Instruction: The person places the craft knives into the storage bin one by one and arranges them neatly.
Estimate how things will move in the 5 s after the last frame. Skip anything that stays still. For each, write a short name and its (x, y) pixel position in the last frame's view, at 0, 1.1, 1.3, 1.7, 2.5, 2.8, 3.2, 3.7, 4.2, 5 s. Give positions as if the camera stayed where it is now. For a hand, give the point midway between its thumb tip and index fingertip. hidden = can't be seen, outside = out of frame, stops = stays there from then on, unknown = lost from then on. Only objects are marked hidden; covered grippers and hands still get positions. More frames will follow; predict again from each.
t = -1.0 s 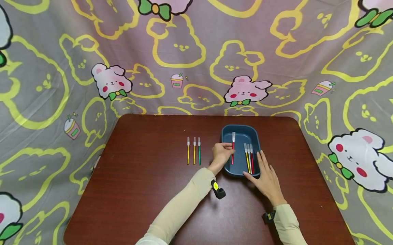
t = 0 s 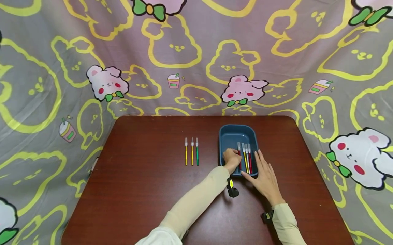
left hand: (240, 155) (242, 153) (240, 149) (239, 145) (220, 144) (211, 146) (197, 146) (189, 147) (186, 150) (187, 150)

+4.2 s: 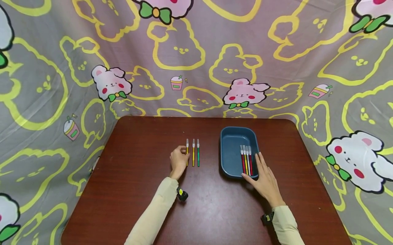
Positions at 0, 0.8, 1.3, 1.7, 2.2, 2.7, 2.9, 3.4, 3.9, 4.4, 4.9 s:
yellow craft knife: (187, 152) (187, 152) (187, 153) (187, 152) (191, 148) (200, 144) (207, 145) (225, 148) (236, 154) (240, 158) (241, 159)
left hand: (187, 151) (189, 151) (187, 151) (187, 151) (191, 148) (201, 144) (207, 145) (226, 148) (236, 154) (239, 158) (240, 159)

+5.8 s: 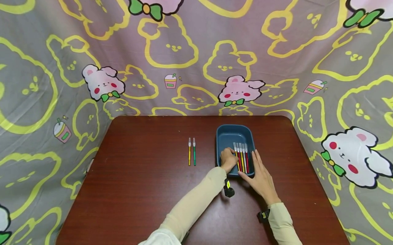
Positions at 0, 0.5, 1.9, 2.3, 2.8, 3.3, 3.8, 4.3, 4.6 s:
left hand: (236, 157) (234, 151) (211, 145) (204, 147) (195, 148) (190, 150) stops

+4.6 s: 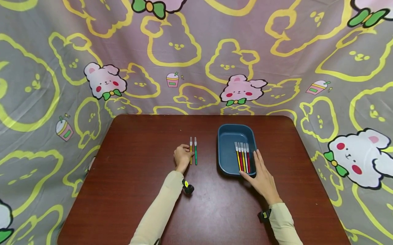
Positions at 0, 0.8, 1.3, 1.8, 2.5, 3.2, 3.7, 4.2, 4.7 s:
golden yellow craft knife: (191, 150) (190, 149) (195, 144) (208, 145) (229, 148) (237, 152) (237, 154) stops
left hand: (192, 150) (191, 149) (195, 145) (208, 146) (229, 149) (237, 152) (236, 154) (236, 156) (236, 152)

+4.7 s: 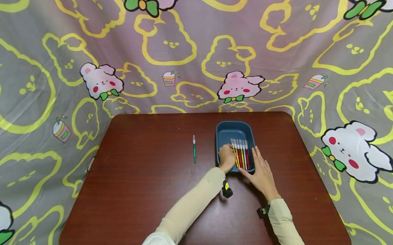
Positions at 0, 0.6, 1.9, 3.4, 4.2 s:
left hand: (234, 150) (231, 145) (202, 146) (195, 148) (198, 145)

